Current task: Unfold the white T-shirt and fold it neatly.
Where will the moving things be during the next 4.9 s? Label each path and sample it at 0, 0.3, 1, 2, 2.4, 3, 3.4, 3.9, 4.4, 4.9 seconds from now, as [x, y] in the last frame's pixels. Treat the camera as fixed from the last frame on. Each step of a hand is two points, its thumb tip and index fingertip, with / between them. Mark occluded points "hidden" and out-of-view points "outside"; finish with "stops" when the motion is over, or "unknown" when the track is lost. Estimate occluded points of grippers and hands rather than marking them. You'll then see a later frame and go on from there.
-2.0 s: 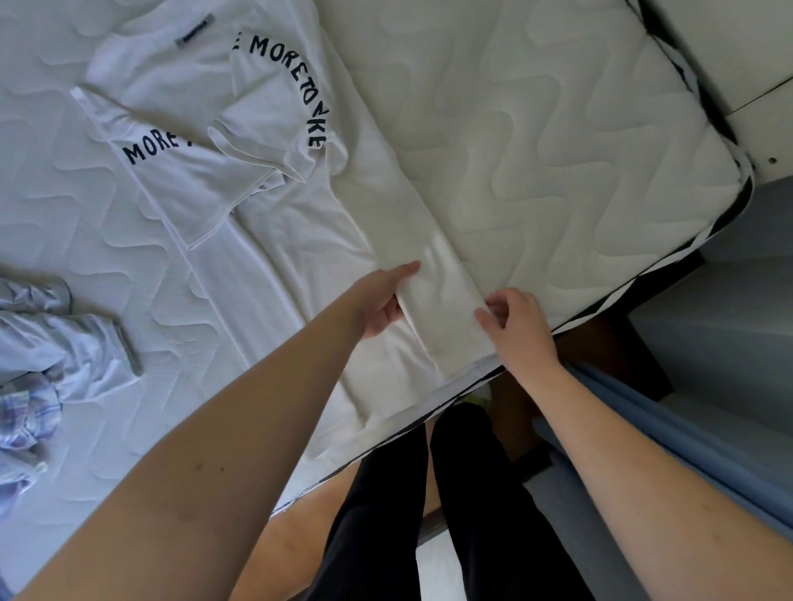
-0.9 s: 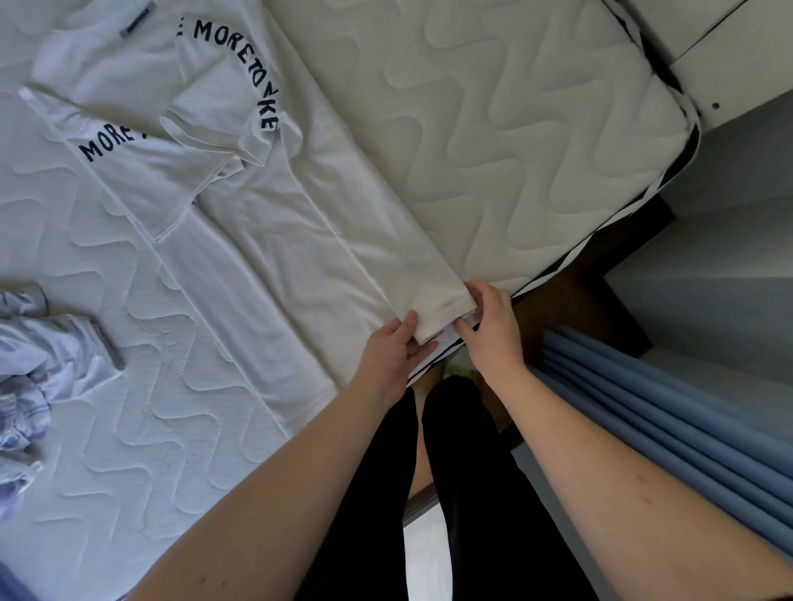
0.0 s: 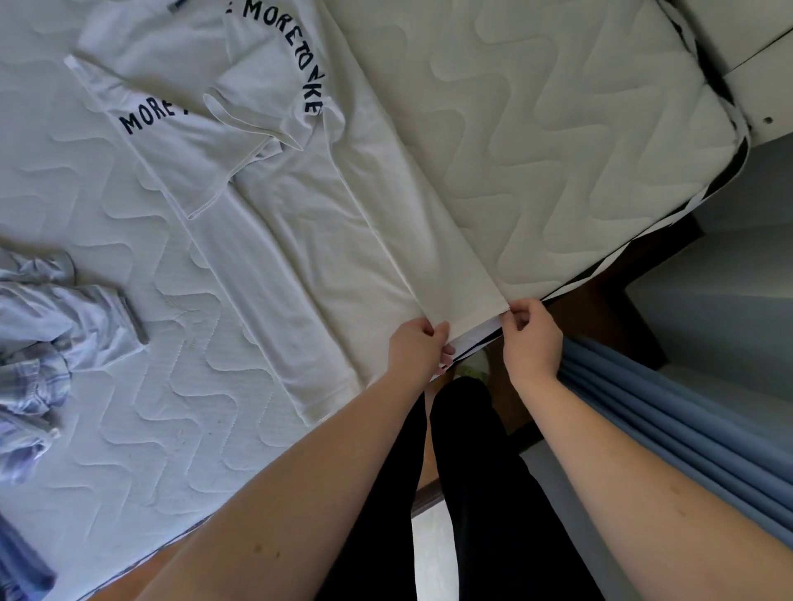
white T-shirt with black lettering: [287, 188] [290, 189] [286, 183] [272, 155] [272, 155] [276, 154] [282, 167] [277, 157] [277, 174] [280, 178]
left hand: [441, 323]/[443, 337] [416, 307]/[414, 342] [259, 144]/[264, 141] outside outside outside [231, 21]/[203, 12] [204, 43]/[201, 29] [213, 104]/[193, 105] [167, 90]/[172, 86]
right hand: [505, 311]/[507, 308] [514, 318]/[511, 288] [367, 182]/[362, 148] [313, 128]/[322, 76] [312, 122]/[318, 74] [343, 155]/[317, 110] [337, 194]/[323, 135] [303, 146]/[283, 105] [304, 168]/[285, 136] [313, 197]/[287, 169]

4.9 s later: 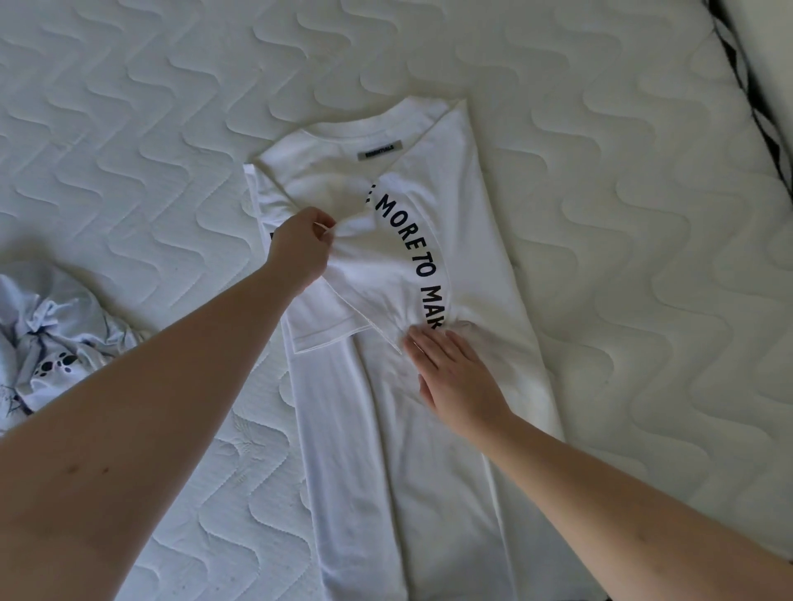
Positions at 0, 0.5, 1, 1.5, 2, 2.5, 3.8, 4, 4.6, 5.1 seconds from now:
white T-shirt with black lettering: [403, 347] [402, 348] [403, 347] [409, 345] [409, 341] [408, 340] [414, 333] [415, 336] [409, 334] [405, 330]
left hand: [330, 230]/[334, 227] [350, 261]/[339, 237] [357, 248]/[349, 237] [451, 321]/[460, 296] [419, 201]/[424, 187] [466, 114]/[453, 126] [474, 128]/[462, 122] [451, 168]/[447, 161] [269, 155]/[254, 135] [260, 162]/[250, 164]
right hand: [428, 377]/[412, 339] [442, 361]/[428, 315] [436, 359]/[418, 330] [466, 250]/[460, 272] [472, 300]/[481, 313] [480, 299]/[482, 307] [506, 301]/[534, 316] [511, 279]/[525, 287] [462, 118]/[468, 130] [481, 114]/[478, 128]

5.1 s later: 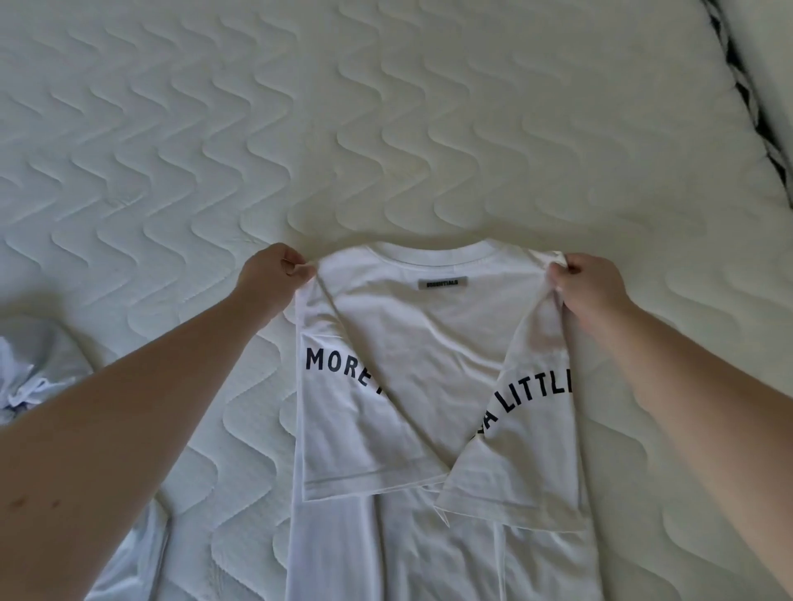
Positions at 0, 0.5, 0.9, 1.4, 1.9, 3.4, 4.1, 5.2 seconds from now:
white T-shirt with black lettering: [436, 496] [436, 492] [437, 487] [439, 486] [439, 493] [444, 525] [444, 506] [455, 517]
left hand: [314, 267]/[303, 266] [353, 242]/[345, 251] [367, 241]/[362, 241] [371, 250]/[363, 248] [371, 248]/[364, 246] [451, 492]/[457, 462] [545, 347]/[549, 345] [525, 397]/[527, 349]
right hand: [555, 269]/[549, 281] [535, 258]/[534, 264] [542, 262]/[541, 259] [483, 242]/[494, 236] [496, 261]/[514, 232] [557, 509]/[571, 464] [559, 484]/[551, 487] [533, 493]/[544, 449]

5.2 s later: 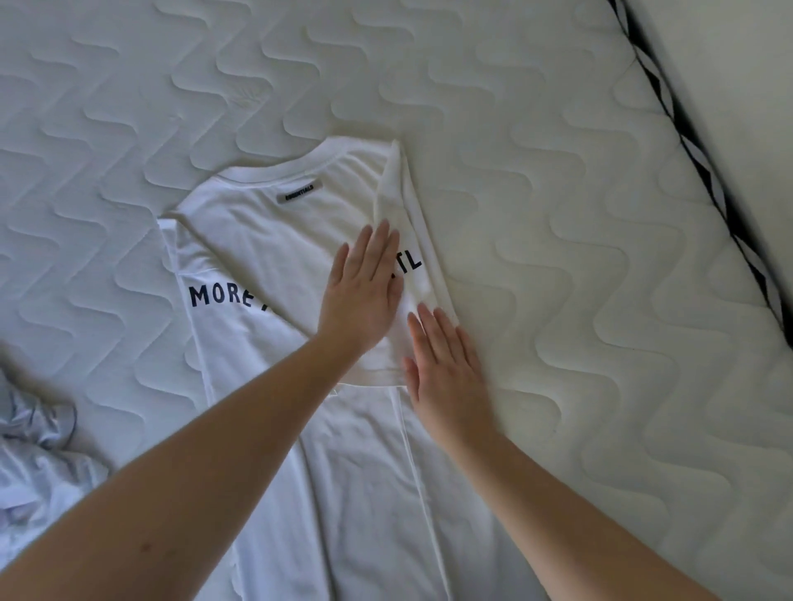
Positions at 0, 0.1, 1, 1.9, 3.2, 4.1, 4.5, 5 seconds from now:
white T-shirt with black lettering: [347, 394] [352, 396] [346, 401] [342, 426] outside [307, 479] [333, 414] [346, 399]
left hand: [393, 277]/[387, 233] [399, 295]/[392, 254] [406, 599]/[403, 541] outside outside [173, 421]/[211, 392] [203, 320]/[233, 302] [238, 296]/[231, 284]
right hand: [413, 356]/[418, 317] [416, 371]/[425, 328] outside/[457, 556] outside outside [387, 368]/[381, 362] [375, 272]/[373, 267] [388, 268]/[398, 239]

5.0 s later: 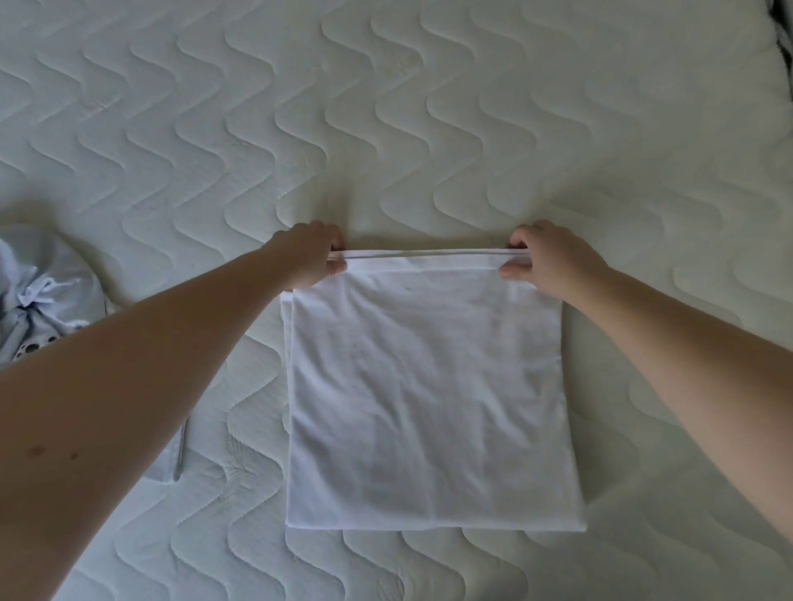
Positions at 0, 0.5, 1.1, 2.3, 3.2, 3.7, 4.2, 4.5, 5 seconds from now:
white T-shirt with black lettering: [429, 390] [430, 390] [434, 207] [433, 288] [437, 287] [434, 283] [436, 286] [436, 292] [443, 310]
left hand: [346, 264]/[338, 250] [322, 297]/[315, 270] [228, 115]/[222, 84] [308, 377]/[295, 363] [327, 380]/[328, 381] [324, 372]/[303, 374] [321, 359]/[313, 360] [322, 356]/[320, 363] [338, 394]/[334, 390]
right hand: [500, 274]/[513, 247] [518, 297]/[531, 265] [635, 116]/[668, 78] [577, 373]/[575, 357] [563, 354]/[566, 361] [559, 359]/[568, 357] [550, 340]/[559, 356] [550, 352]/[552, 362] [571, 360]/[556, 360]

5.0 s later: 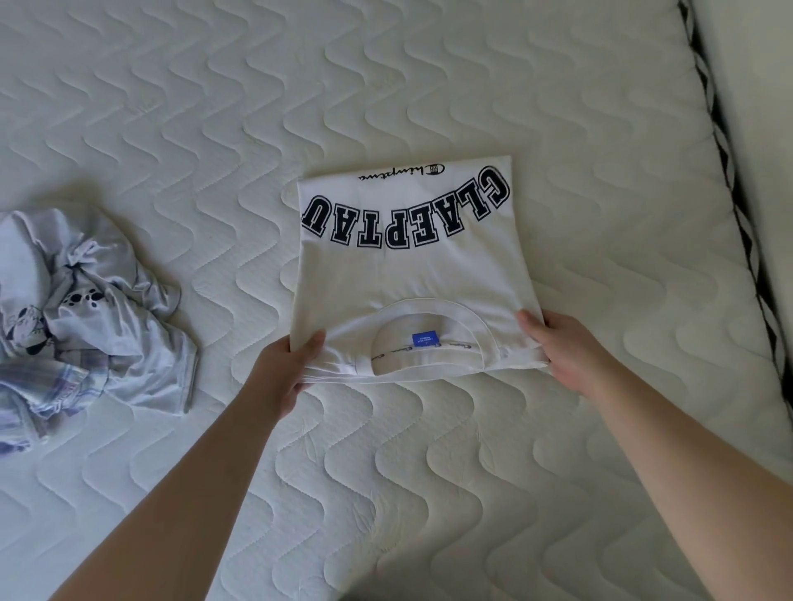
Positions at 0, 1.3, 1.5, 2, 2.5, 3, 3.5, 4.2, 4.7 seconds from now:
white T-shirt with black lettering: [413, 270] hidden hidden hidden hidden hidden hidden hidden outside

